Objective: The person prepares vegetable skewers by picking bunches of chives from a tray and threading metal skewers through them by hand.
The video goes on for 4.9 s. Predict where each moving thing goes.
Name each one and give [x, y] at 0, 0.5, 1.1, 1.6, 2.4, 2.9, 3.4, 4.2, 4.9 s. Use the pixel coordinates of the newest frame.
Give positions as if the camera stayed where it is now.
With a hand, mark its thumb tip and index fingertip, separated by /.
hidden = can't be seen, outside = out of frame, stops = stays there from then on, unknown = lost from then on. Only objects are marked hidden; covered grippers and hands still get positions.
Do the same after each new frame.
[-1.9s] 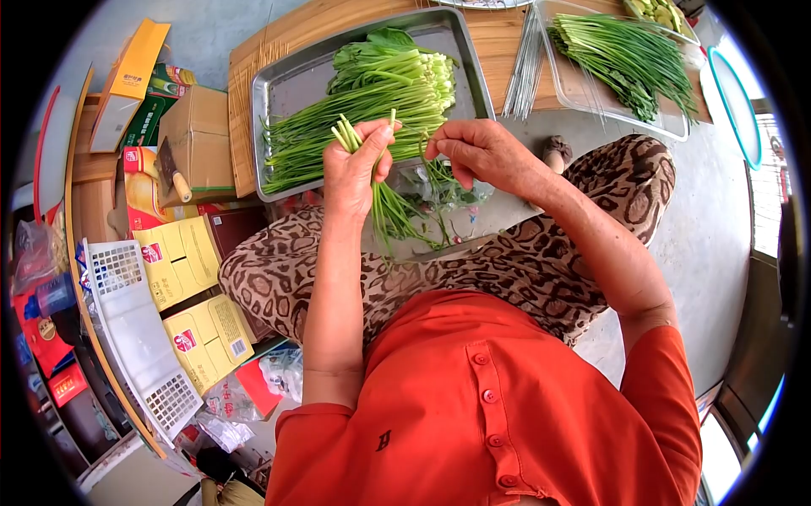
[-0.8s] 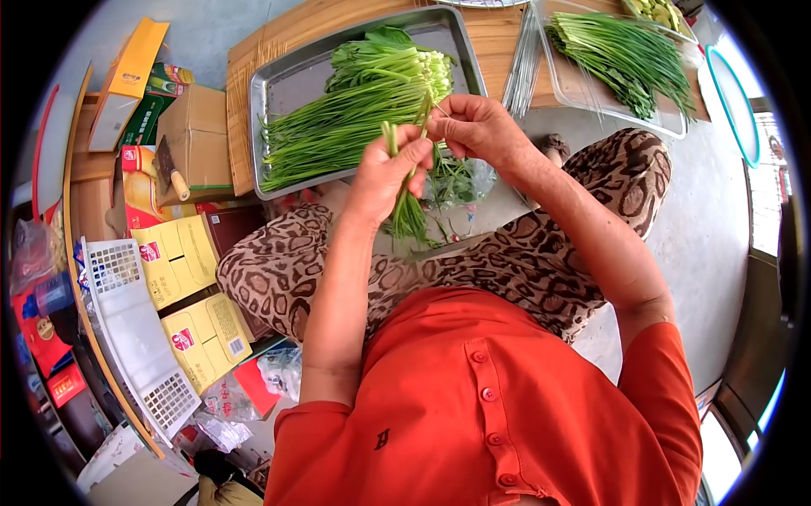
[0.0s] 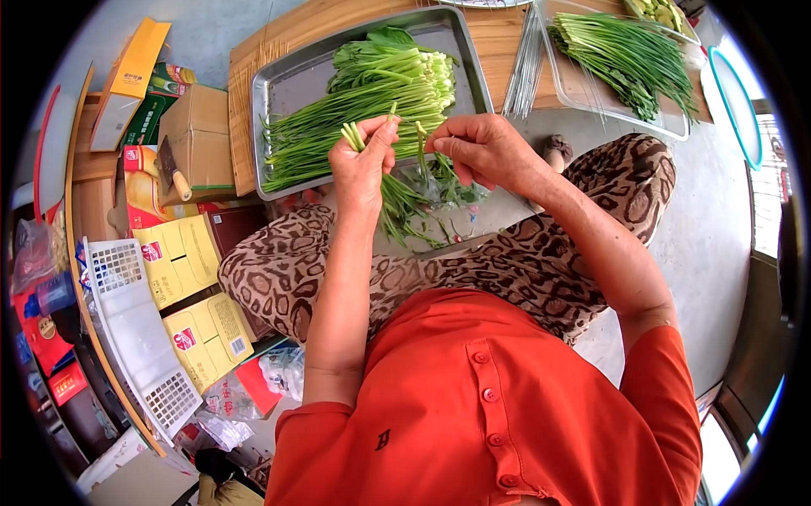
metal skewer with threaded chives: [424, 144] [424, 144] [425, 146] [426, 128] [429, 129] [417, 148] [419, 146] [421, 143] [413, 146]
small bunch of chives: [379, 173] [375, 166] [387, 161] [395, 164] [401, 183] [374, 171] [376, 172] [395, 169] [372, 175]
left hand: [392, 122]/[395, 122] [390, 123]/[390, 121] [403, 131]/[397, 125] [405, 142]/[400, 137] [417, 138]/[421, 136] [369, 123]/[373, 121] [372, 122]/[375, 120] [396, 126]/[401, 120] [364, 124]/[376, 116]
right hand: [440, 142]/[433, 151] [439, 143]/[433, 153] [439, 143]/[434, 156] [437, 132]/[437, 138] [436, 126]/[439, 130] [431, 144]/[422, 157] unknown

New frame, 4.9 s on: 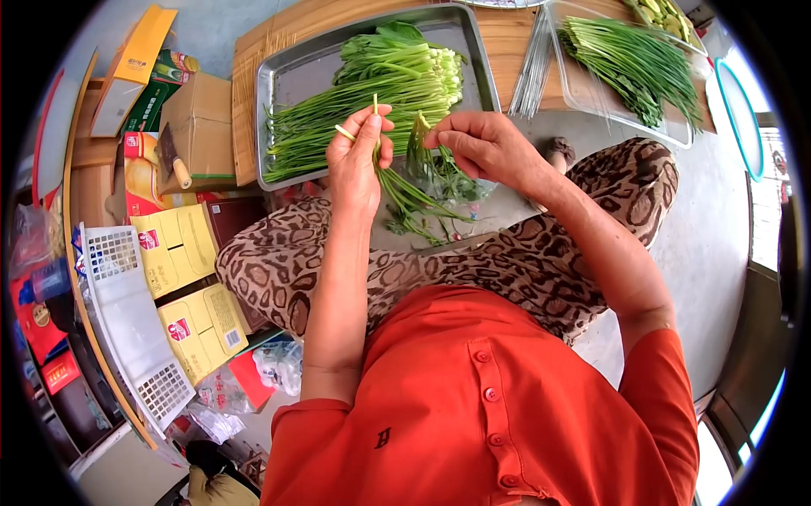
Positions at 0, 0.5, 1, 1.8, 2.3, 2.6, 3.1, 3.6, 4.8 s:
metal skewer with threaded chives: [422, 139] [422, 141] [423, 142] [425, 137] [420, 141] [420, 141] [420, 142] [421, 138] [464, 155]
small bunch of chives: [379, 167] [385, 168] [382, 164] [382, 164] [383, 163] [385, 163] [383, 163] [410, 145] hidden
left hand: [373, 116]/[385, 108] [381, 115]/[395, 109] [385, 117]/[397, 110] [359, 114]/[380, 105] [379, 114]/[388, 110] [380, 114]/[390, 111] [383, 114]/[393, 111] [408, 123]/[420, 119] [389, 89]/[392, 78]

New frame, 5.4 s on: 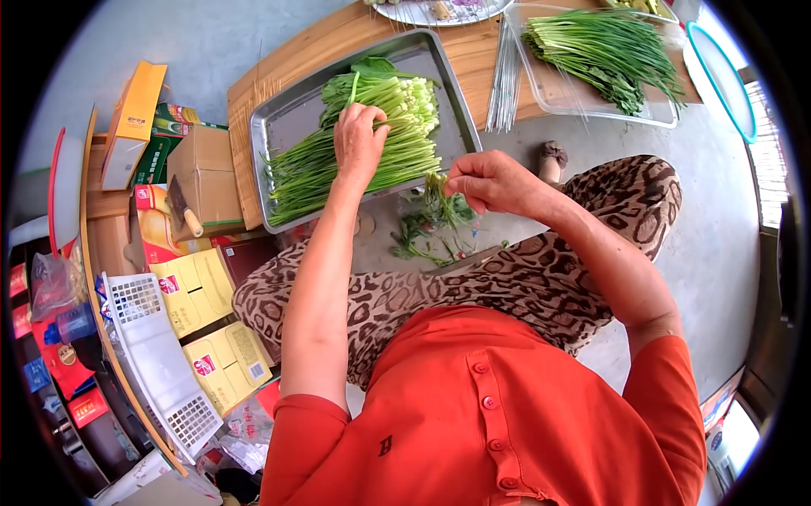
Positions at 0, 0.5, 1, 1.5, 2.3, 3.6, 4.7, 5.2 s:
metal skewer with threaded chives: [438, 188] [435, 180] [424, 174] [425, 178] [425, 177] [421, 179] hidden [421, 180]
small bunch of chives: [357, 130] [305, 123] [366, 201] [373, 199] [373, 200] [375, 202] [378, 202] [393, 202]
left hand: [385, 127]/[382, 115] [317, 102]/[317, 93] [362, 155]/[363, 154] [369, 153]/[374, 150] [372, 154]/[374, 150] [366, 157]/[388, 153] [371, 156]/[393, 151] [395, 165]/[413, 164]
right hand: [452, 183]/[454, 194] [451, 177]/[453, 188] [443, 167]/[442, 182] [440, 174]/[441, 188] [440, 172]/[439, 186] [437, 179]/[439, 191] unknown

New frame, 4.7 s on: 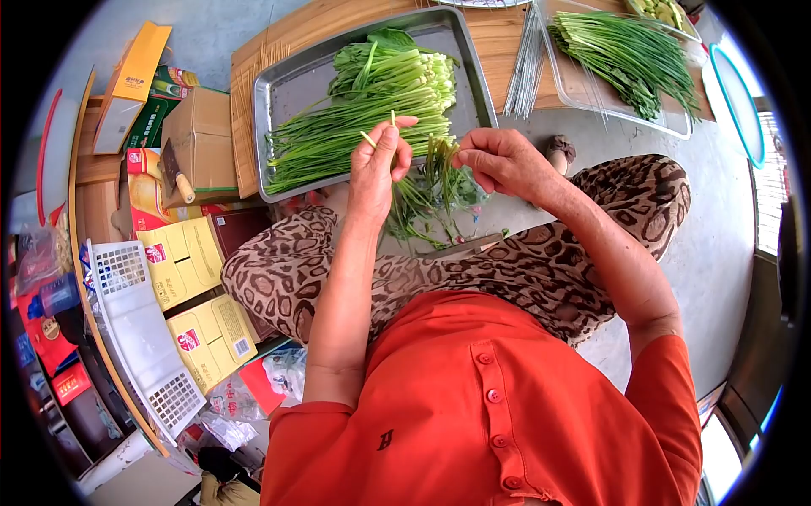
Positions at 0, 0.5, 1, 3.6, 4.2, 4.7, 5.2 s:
left hand: [392, 126]/[415, 123] [417, 138]/[434, 139] [392, 137]/[398, 123] [392, 124]/[395, 121] stops

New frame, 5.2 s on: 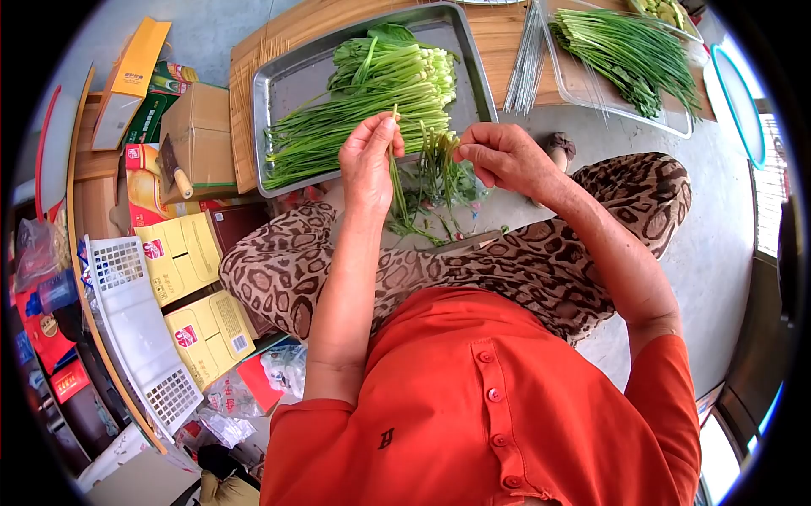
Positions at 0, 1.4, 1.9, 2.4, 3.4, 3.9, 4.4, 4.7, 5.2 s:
metal skewer with threaded chives: hidden hidden [440, 153] [442, 152] [444, 149] [464, 149] [465, 146] [465, 145] [448, 137]
small bunch of chives: [393, 166] hidden [389, 166] [389, 168] [417, 176] hidden hidden hidden hidden
small bunch of chives: hidden hidden hidden hidden hidden hidden [372, 100] [323, 95] [352, 145]

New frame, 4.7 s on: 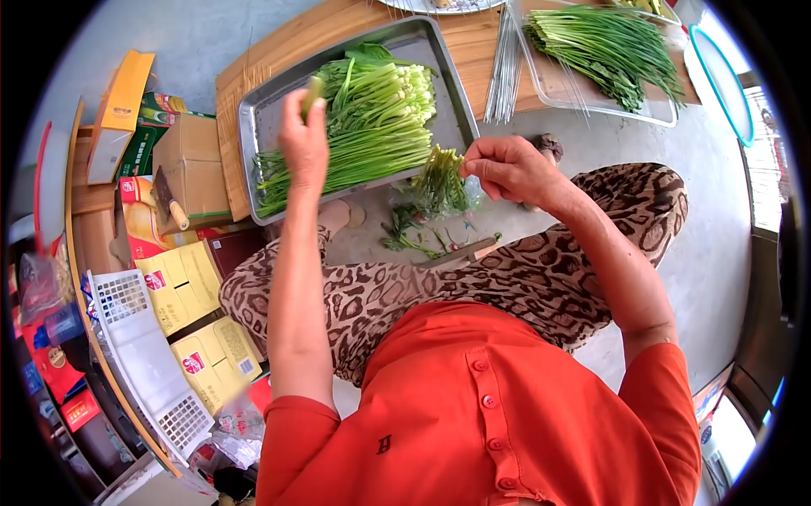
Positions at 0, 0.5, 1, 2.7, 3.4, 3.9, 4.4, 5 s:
metal skewer with threaded chives: [446, 167] [428, 163] [430, 166] [426, 171] stops
small bunch of chives: [304, 126] [334, 178] [370, 186] [367, 189] [380, 191] [369, 191] stops
left hand: [319, 100]/[312, 96] [331, 129]/[331, 129] [365, 142]/[367, 137] [368, 146]/[366, 139] [379, 149]/[380, 141] [362, 146]/[371, 141] stops
right hand: [468, 166]/[467, 176] [455, 162]/[452, 175] [455, 163]/[453, 176] [450, 168]/[451, 181] [449, 164]/[450, 177] [449, 170]/[450, 184] stops

